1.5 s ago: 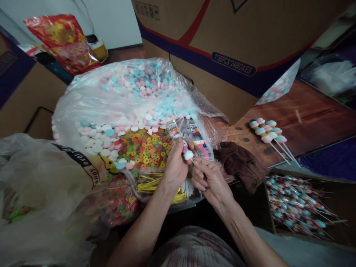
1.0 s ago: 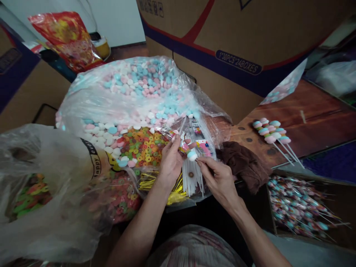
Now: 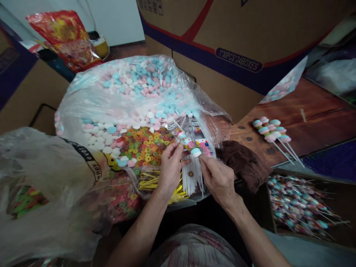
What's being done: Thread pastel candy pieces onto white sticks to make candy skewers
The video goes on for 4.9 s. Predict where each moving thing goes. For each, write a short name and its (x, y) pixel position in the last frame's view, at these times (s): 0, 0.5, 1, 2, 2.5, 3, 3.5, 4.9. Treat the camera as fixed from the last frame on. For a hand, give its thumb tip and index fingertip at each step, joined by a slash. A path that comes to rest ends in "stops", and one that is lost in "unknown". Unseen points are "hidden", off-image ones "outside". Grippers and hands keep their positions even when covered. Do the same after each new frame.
blue and white candy skewer: (190, 146) (191, 148) (189, 147) (187, 142) (185, 140) (187, 135) (183, 136) hidden
left hand: (187, 143)/(184, 146) (187, 147)/(185, 150) (190, 150)/(187, 153) (197, 144)/(195, 143) (196, 143)/(195, 148) (196, 147)/(200, 153) (197, 158)/(190, 168) unknown
right hand: (203, 162)/(197, 158) (204, 161)/(198, 159) (201, 162)/(196, 161) (199, 159)/(193, 155) (197, 168)/(195, 175) (197, 161)/(194, 166) (199, 162)/(198, 171) unknown

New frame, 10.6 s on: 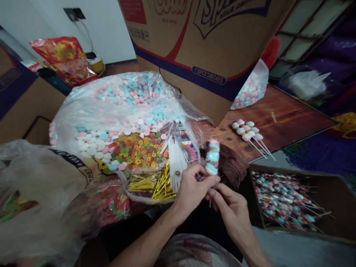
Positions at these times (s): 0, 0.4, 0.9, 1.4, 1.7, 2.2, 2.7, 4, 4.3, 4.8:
clear printed candy wrapper: hidden hidden hidden (179, 151) (175, 156) (174, 155) (174, 159) (208, 150) (203, 152) (204, 150)
left hand: (220, 176)/(213, 179) (183, 138)/(180, 137) (181, 138)/(180, 140) (175, 141)/(175, 147) (172, 151)/(173, 151) (173, 151)/(171, 153) (165, 151)/(164, 152) (198, 140)/(195, 145) (188, 141)/(187, 147) (186, 140)/(184, 150)
right hand: (211, 188)/(208, 192) (255, 174)/(253, 170) (189, 173)/(185, 171) (184, 152)/(185, 148) (178, 157)/(181, 162) (179, 157)/(178, 156) (186, 158)/(188, 171) (222, 151)/(220, 162) (219, 151)/(218, 164) (222, 150)/(222, 164)

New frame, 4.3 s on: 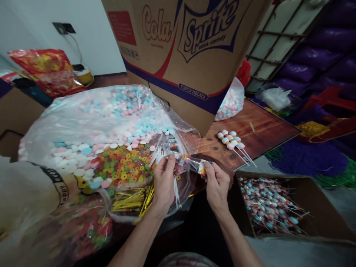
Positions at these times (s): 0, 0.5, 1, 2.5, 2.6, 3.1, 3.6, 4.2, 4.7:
clear printed candy wrapper: (191, 164) (192, 162) (191, 163) (166, 159) (165, 160) (160, 163) (141, 168) (120, 175) (101, 188)
pink and blue candy skewer: (226, 141) (226, 141) (226, 141) (192, 167) (189, 168) (168, 169) (143, 167) (124, 174) (106, 190)
left hand: (176, 154)/(176, 160) (174, 153)/(173, 163) (180, 158)/(176, 160) (148, 153)/(151, 156) (148, 154)/(151, 157) (149, 156)/(157, 157) (141, 162)/(151, 165) (133, 180)/(141, 179) (115, 200)/(123, 191)
right hand: (206, 162)/(206, 175) (209, 161)/(209, 174) (208, 160)/(209, 174) (216, 174)/(211, 174) (211, 175)/(207, 175) (187, 178)/(182, 178) (168, 189)/(168, 195) (148, 200)/(150, 208) (124, 205)/(127, 220)

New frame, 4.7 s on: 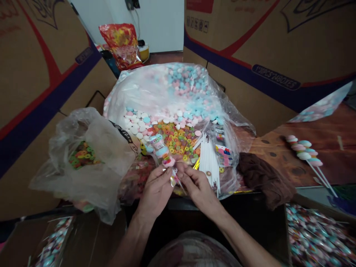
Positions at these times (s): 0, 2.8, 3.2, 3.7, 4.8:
clear printed candy wrapper: (161, 151) (187, 140) (188, 152) (213, 150) hidden
pink and blue candy skewer: (164, 154) (186, 143) (188, 153) (216, 151) hidden
gold twist tie: hidden (184, 160) (185, 165) (211, 160) hidden
left hand: (174, 165)/(178, 160) (185, 158)/(182, 158) (188, 158)/(185, 157) (203, 152)/(212, 162) (223, 138)/(216, 136)
right hand: (177, 172)/(176, 184) (186, 158)/(187, 163) (193, 162)/(186, 161) (224, 155)/(219, 161) (237, 161)/(233, 158)

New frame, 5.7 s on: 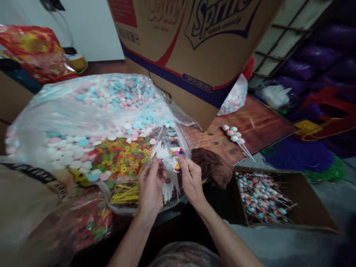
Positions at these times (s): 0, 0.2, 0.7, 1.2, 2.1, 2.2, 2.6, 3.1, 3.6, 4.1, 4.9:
clear printed candy wrapper: (170, 164) (178, 164) (172, 163) (160, 156) (157, 158) (157, 158) (157, 159) (158, 161) (164, 162) (158, 163) (161, 160)
pink and white candy skewer: (230, 133) (230, 133) (232, 134) (192, 153) (189, 166) (189, 166) (184, 166) (184, 171) (178, 167) (170, 170) (169, 169)
left hand: (161, 158)/(159, 162) (167, 156)/(161, 158) (162, 149)/(161, 153) (144, 149)/(148, 153) (140, 150)/(143, 153) (140, 150)/(143, 153) (142, 150)/(144, 154) (144, 151)/(145, 155) (152, 154)/(153, 157) (153, 153)/(157, 158) (162, 151)/(169, 158)
right hand: (181, 158)/(183, 171) (191, 160)/(196, 174) (241, 146)/(242, 146) (211, 164)/(210, 166) (215, 175)/(212, 176) (214, 175)/(212, 176) (206, 177)/(205, 181) (208, 179)/(207, 183) (199, 179)/(198, 183) (191, 183)/(188, 187) (180, 185)/(178, 191)

